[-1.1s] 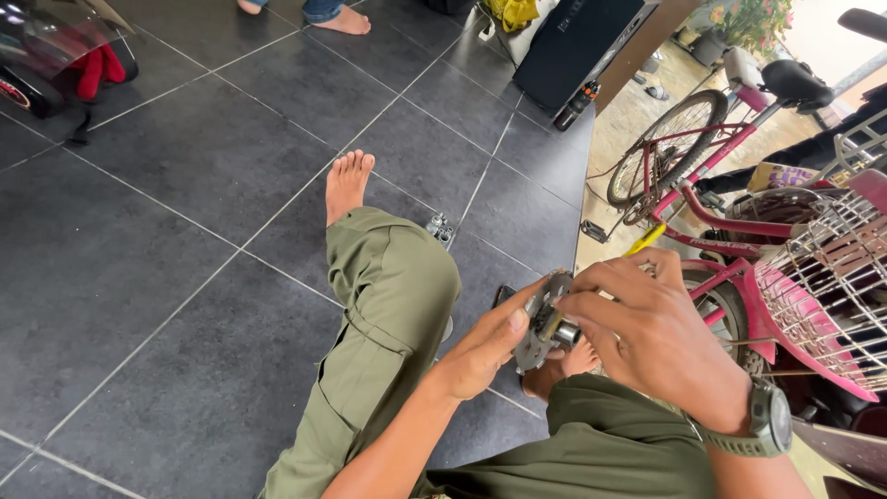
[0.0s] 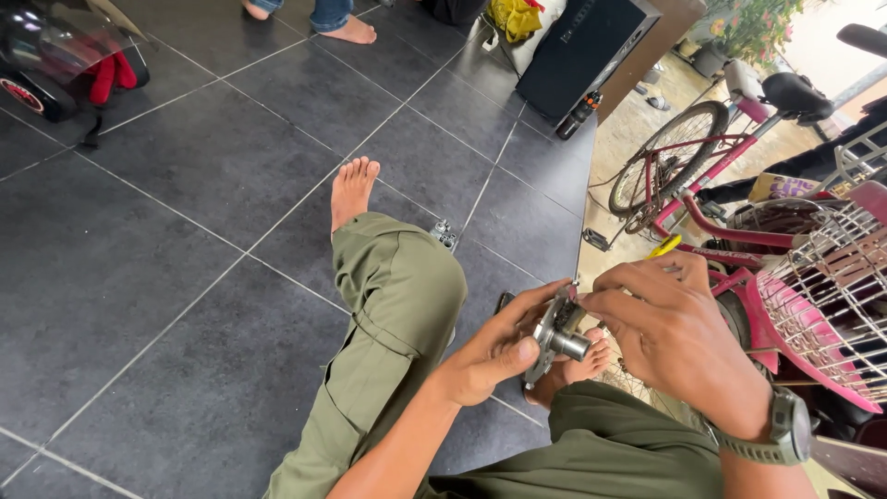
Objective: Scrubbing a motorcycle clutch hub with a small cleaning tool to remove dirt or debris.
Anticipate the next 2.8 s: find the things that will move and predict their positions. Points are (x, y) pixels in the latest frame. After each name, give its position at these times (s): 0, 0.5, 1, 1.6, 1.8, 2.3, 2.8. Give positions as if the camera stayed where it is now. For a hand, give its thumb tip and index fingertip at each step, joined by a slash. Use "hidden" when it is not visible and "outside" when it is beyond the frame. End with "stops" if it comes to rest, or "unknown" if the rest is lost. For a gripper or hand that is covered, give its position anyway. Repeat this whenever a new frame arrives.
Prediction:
left hand: (534, 348)/(565, 287) (539, 351)/(564, 286) (542, 362)/(570, 292) (541, 349)/(570, 291) (532, 339)/(566, 294) (519, 318)/(571, 340) (524, 353)/(569, 301)

